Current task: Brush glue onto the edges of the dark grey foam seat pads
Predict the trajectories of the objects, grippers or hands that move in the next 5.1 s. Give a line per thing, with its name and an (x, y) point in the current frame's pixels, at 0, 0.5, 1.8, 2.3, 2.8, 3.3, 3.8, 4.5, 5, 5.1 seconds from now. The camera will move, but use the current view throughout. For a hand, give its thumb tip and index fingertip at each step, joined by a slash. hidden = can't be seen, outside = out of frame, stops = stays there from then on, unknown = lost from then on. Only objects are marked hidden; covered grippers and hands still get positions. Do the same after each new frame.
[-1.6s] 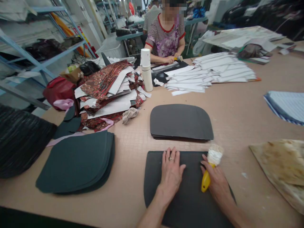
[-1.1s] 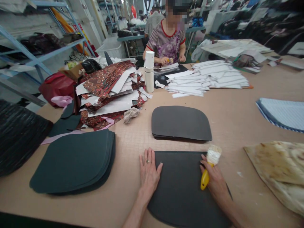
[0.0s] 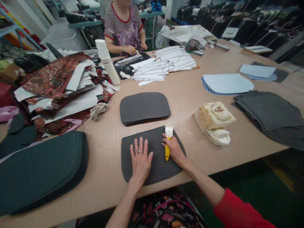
yellow-handled glue brush: (168, 142) (157, 154) (174, 150) (174, 150) (175, 149) (176, 149) (170, 173) (195, 123) (194, 108) (192, 107)
dark grey pad with maroon backing: (153, 155) (153, 155) (153, 155) (153, 155) (153, 155) (152, 158) (151, 158) (146, 136) (148, 149) (150, 150)
left hand: (149, 152)/(146, 141) (148, 163)/(145, 151) (124, 138)/(122, 137) (123, 137)/(122, 137) (120, 164)/(121, 164) (132, 184)/(129, 179) (129, 184)/(124, 177) (107, 160)/(108, 148) (101, 149)/(106, 148) (104, 149)/(107, 144)
right hand: (163, 144)/(161, 143) (155, 157)/(154, 155) (169, 152)/(168, 149) (169, 152)/(168, 149) (169, 152)/(168, 149) (170, 154)/(169, 149) (170, 176)/(161, 172) (185, 130)/(181, 120) (184, 116)/(178, 106) (182, 116)/(177, 106)

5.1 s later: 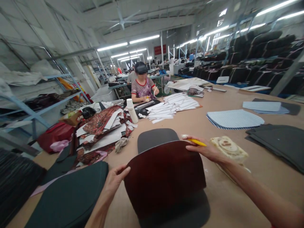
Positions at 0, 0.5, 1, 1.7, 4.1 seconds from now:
yellow-handled glue brush: (193, 141) (204, 175) (215, 211) (210, 188) (148, 179)
dark grey pad with maroon backing: (165, 177) (166, 173) (171, 197) (171, 196) (172, 200)
dark green fabric panel: (69, 196) (69, 196) (69, 196) (69, 196) (116, 208)
left hand: (133, 168)/(134, 168) (133, 191)/(136, 190) outside/(147, 226) (142, 202)/(135, 194) outside/(105, 225)

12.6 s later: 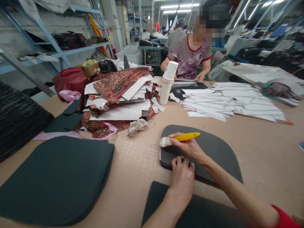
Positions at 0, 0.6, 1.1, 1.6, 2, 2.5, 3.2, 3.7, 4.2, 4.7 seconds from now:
yellow-handled glue brush: (179, 138) (177, 123) (188, 116) (220, 120) (259, 137) (218, 121) (262, 143) (300, 208) (264, 203) (197, 173)
left hand: (191, 170)/(193, 167) (192, 168)/(193, 165) (190, 167)/(191, 164) (182, 167)/(189, 163) (178, 167)/(189, 161) (180, 167)/(190, 161) (181, 166)/(190, 160) (183, 166)/(191, 160) (161, 148)/(168, 139) (159, 152)/(167, 142)
right hand: (171, 141)/(170, 141) (171, 122)/(173, 125) (184, 116)/(183, 116) (214, 121)/(213, 123) (250, 134)/(246, 137) (214, 120)/(212, 122) (255, 140)/(248, 140) (287, 197)/(272, 190) (249, 192)/(236, 182) (185, 166)/(182, 165)

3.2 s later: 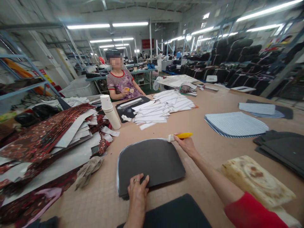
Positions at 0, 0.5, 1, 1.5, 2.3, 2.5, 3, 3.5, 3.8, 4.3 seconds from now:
yellow-handled glue brush: (180, 136) (203, 173) (179, 189) (141, 195) (229, 182) (222, 186) (233, 179) (243, 174) (277, 177) hidden
dark grey foam seat pad: (150, 165) (150, 165) (150, 165) (150, 165) (150, 165) (150, 164) (150, 163) (146, 139) (179, 209) (196, 226)
left hand: (142, 190)/(148, 177) (143, 189)/(149, 177) (114, 186)/(121, 171) (113, 191)/(121, 174) (144, 190)/(147, 170) (154, 192)/(157, 169) (148, 186)/(154, 168) (125, 161)/(127, 158) unknown
right hand: (175, 136)/(175, 137) (195, 170)/(192, 169) (167, 188)/(167, 181) (127, 196)/(131, 194) (218, 179)/(217, 180) (207, 182)/(205, 182) (219, 175)/(216, 174) (221, 184)/(219, 164) (241, 204)/(238, 163) unknown

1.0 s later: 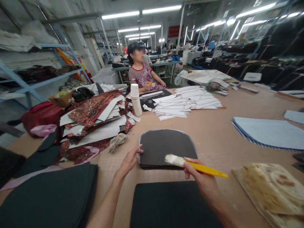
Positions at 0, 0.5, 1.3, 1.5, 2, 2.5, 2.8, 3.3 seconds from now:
yellow-handled glue brush: (195, 167) (161, 164) (248, 175) (238, 175) (252, 174) (267, 169) outside hidden
dark grey foam seat pad: (167, 148) (167, 148) (167, 148) (168, 147) (167, 146) (171, 123) (201, 168) (216, 184)
left hand: (138, 154)/(143, 146) (137, 158)/(143, 148) (161, 163)/(165, 150) (169, 167)/(174, 151) (165, 162)/(171, 150) (154, 134)/(156, 132) (161, 187)/(166, 187) outside/(101, 198)
right hand: (185, 163)/(184, 160) (150, 161)/(152, 162) (236, 170)/(234, 172) (223, 168)/(220, 170) (238, 166)/(234, 167) (239, 171)/(241, 157) (258, 177)/(264, 149) outside

